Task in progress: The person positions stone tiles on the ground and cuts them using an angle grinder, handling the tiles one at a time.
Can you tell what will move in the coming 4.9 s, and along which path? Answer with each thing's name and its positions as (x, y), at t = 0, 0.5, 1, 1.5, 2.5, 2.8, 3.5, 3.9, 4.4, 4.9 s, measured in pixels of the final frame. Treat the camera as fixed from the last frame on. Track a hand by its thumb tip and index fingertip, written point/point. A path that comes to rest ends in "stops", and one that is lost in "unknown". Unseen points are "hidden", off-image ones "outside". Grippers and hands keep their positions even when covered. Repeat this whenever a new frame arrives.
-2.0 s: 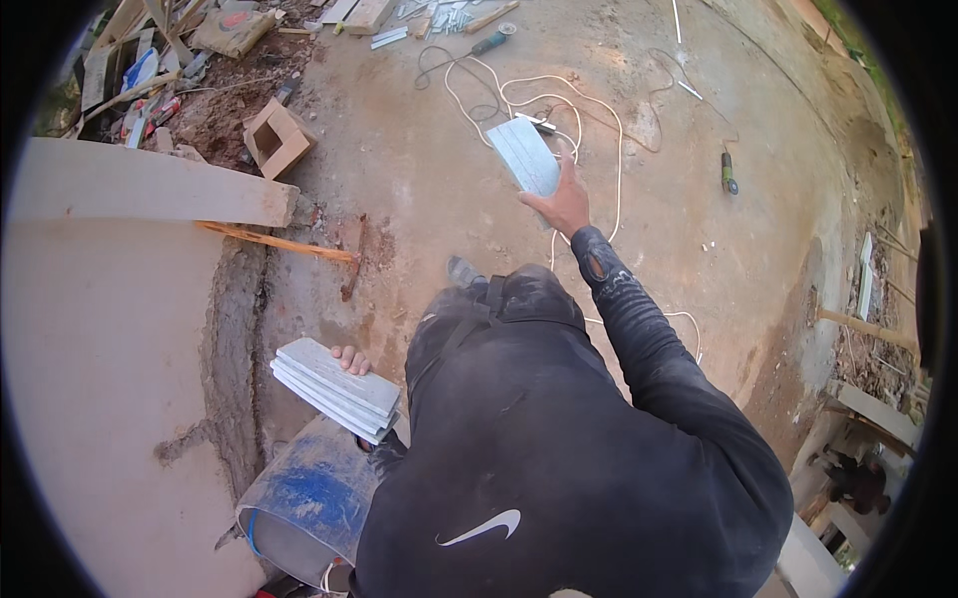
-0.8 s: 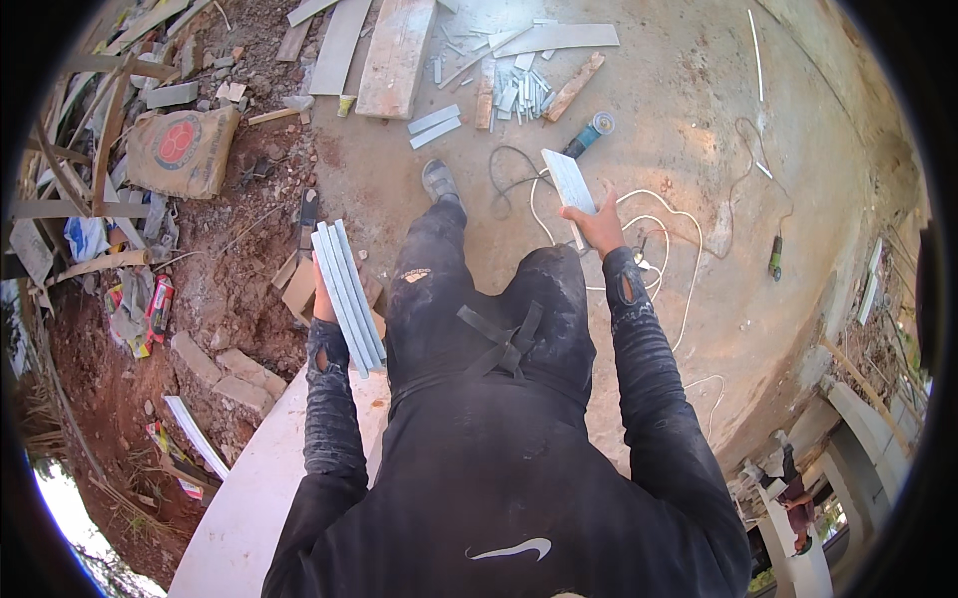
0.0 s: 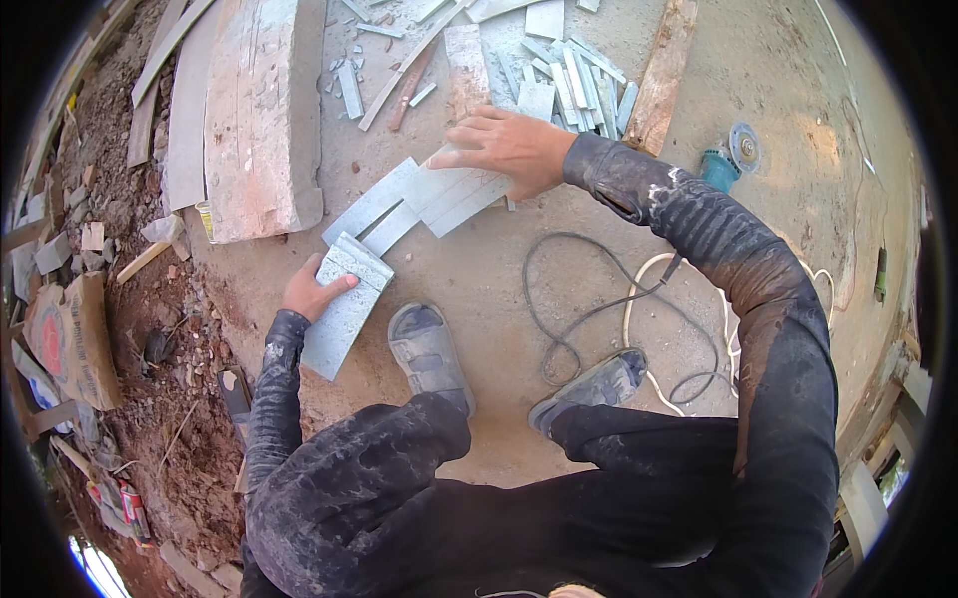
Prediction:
stack of pale blue stone tiles: (344, 306) (335, 298) (334, 294) (313, 283) stops
pale blue stone tile with marked lines: (455, 188) (463, 160) (463, 160) (463, 160) (482, 140) (487, 132) (483, 126) stops
left hand: (350, 276)/(331, 259) (339, 278)/(311, 264) (336, 275)/(312, 259) (393, 188)/(376, 172) (452, 152)/(450, 149) (454, 155)/(443, 147) (452, 138)/(441, 127) stops
right hand: (512, 185)/(428, 162) (541, 142)/(496, 65) (543, 155)/(501, 76) (530, 153)/(508, 92) (524, 164)/(533, 165) (523, 162)/(528, 163) (519, 157)/(523, 158) (523, 157)/(527, 155) (533, 140)/(528, 125) (539, 154)/(539, 142)

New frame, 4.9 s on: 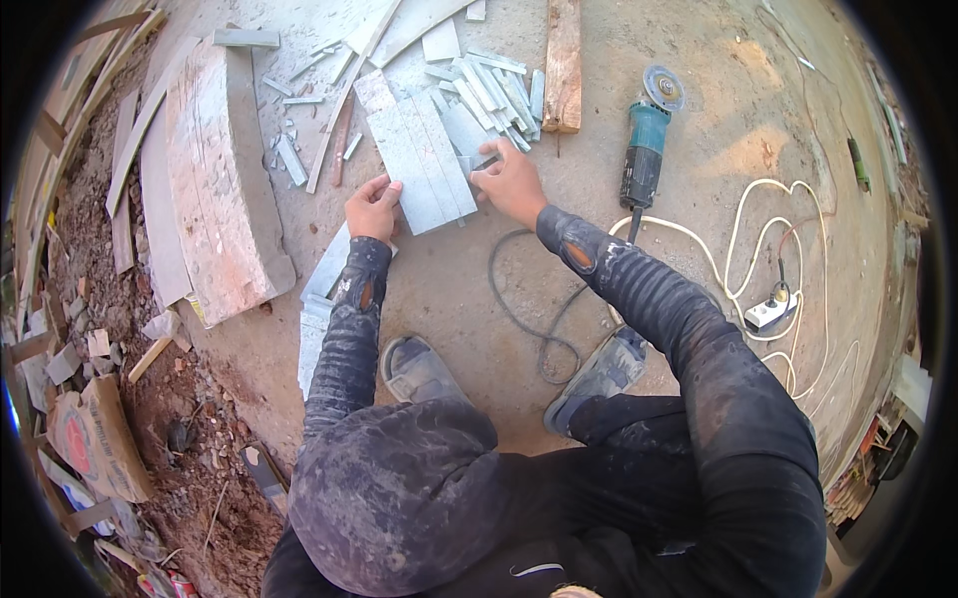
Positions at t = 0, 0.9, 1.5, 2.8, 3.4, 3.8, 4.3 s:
left hand: (397, 184)/(389, 178) (398, 184)/(392, 178) (395, 183)/(392, 177) (396, 194)/(394, 190) (397, 195)/(394, 192) (399, 199)/(395, 196) (402, 199)/(402, 198)
right hand: (477, 173)/(476, 162) (481, 150)/(493, 135) (475, 153)/(475, 130) (485, 164)/(493, 176) (486, 146)/(485, 155) (508, 148)/(509, 154) (611, 162)/(668, 156)

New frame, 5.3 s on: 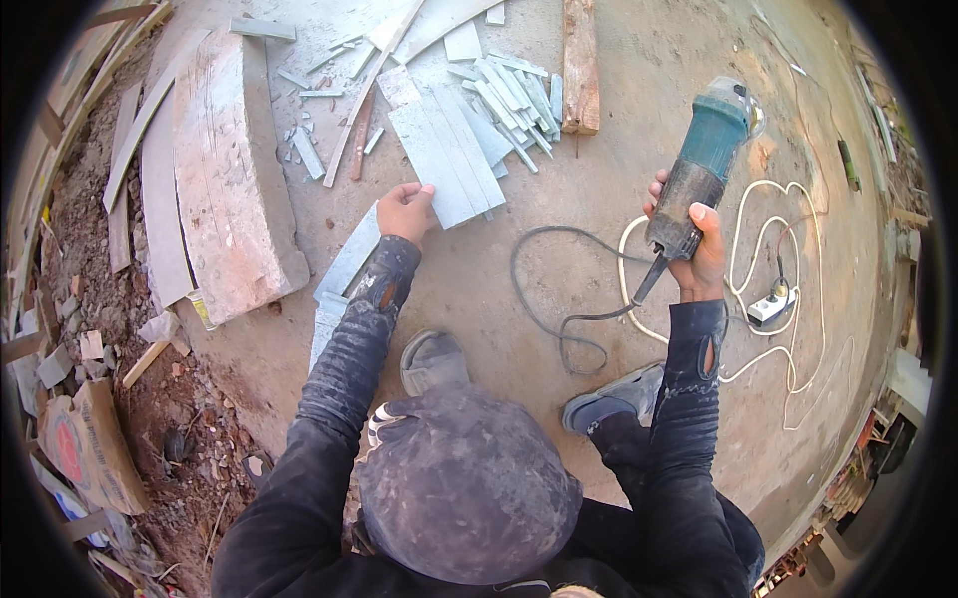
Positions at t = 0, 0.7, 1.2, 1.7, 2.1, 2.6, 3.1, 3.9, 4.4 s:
pale blue stone tile with marked lines: (446, 157) (446, 158) (446, 158) (444, 157) (442, 158) (441, 134) stops
teal angle grinder: (707, 161) (619, 159) (622, 171) (572, 169) (483, 139) (420, 127) (411, 128) stops
left hand: (431, 187)/(426, 189) (569, 262)/(562, 259) (569, 269)/(566, 275) (427, 174)/(407, 170) (428, 167)/(418, 171) (397, 178)/(404, 168) (401, 169)/(403, 168) stops
right hand: (692, 203)/(671, 171) (583, 200)/(590, 178) (582, 202)/(597, 190) (551, 216)/(561, 200) (477, 189)/(499, 167) (423, 190)/(453, 165) (411, 183)/(440, 157) stops

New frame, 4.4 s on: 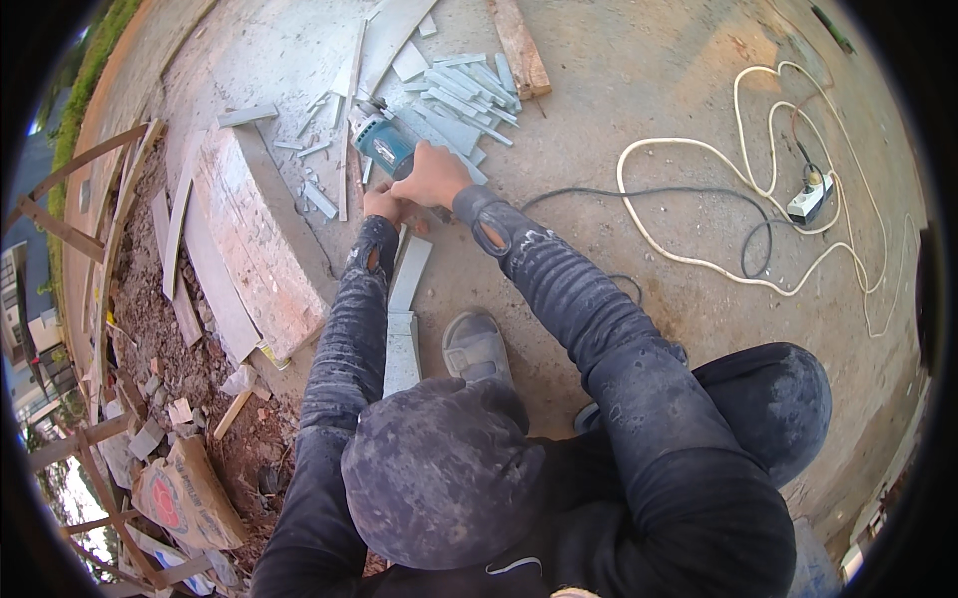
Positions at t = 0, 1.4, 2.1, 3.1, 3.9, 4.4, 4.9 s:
teal angle grinder: (386, 148) (392, 153) (398, 158) (412, 170) (426, 184) (433, 188) (440, 197)
right hand: (398, 193)/(426, 160) (409, 198)/(432, 170) (415, 205)/(440, 174) (432, 220)/(452, 192) (441, 228)/(465, 198) (448, 236)/(472, 205) (458, 245)/(480, 217)

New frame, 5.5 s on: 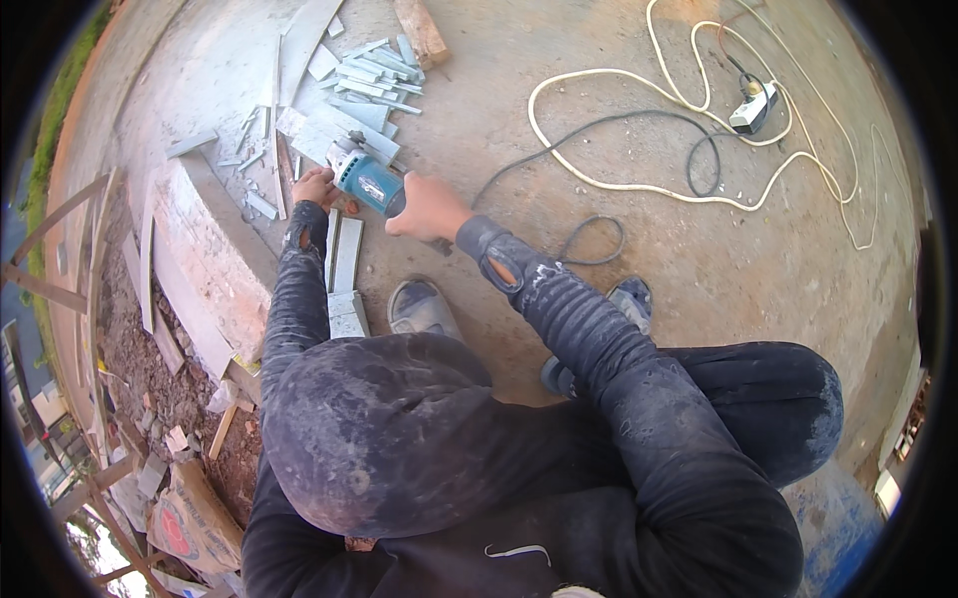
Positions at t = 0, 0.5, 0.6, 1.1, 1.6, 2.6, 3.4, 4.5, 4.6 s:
teal angle grinder: (373, 184) (383, 192) (385, 193) (392, 198) (399, 202) (394, 198) (376, 185) (353, 169) (352, 169)
right hand: (395, 227)/(415, 195) (406, 234)/(426, 204) (409, 236)/(428, 205) (416, 241)/(434, 210) (423, 245)/(437, 213) (421, 239)/(435, 210) (402, 225)/(419, 195) (377, 208)/(397, 178) (374, 206)/(395, 177)

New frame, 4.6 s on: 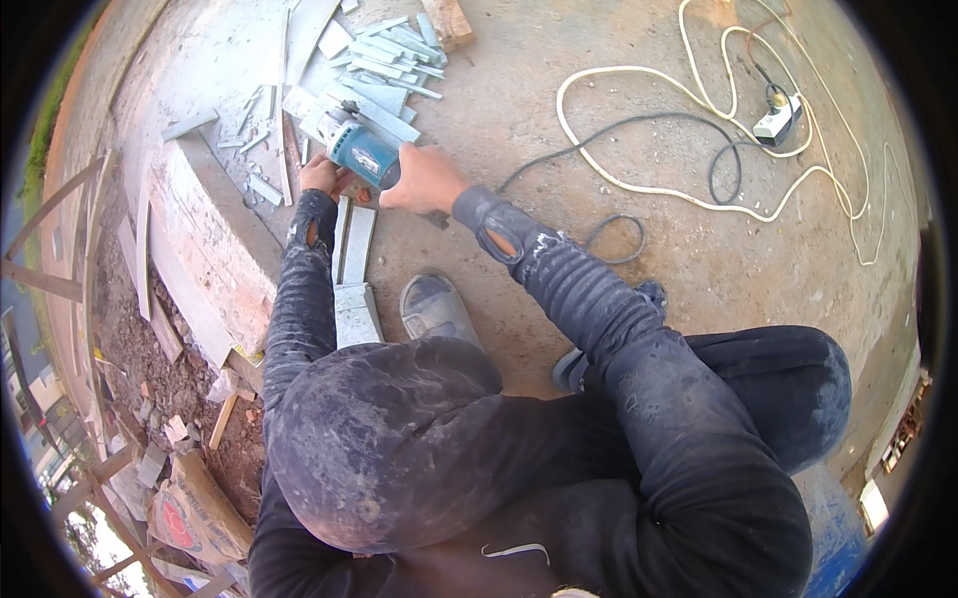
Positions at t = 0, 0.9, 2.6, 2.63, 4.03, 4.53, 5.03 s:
teal angle grinder: (367, 155) (347, 142) (315, 121) stops
right hand: (390, 197)/(412, 165) (367, 187)/(391, 154) (328, 159)/(352, 139) (328, 159)/(352, 139) (333, 163)/(359, 140) stops

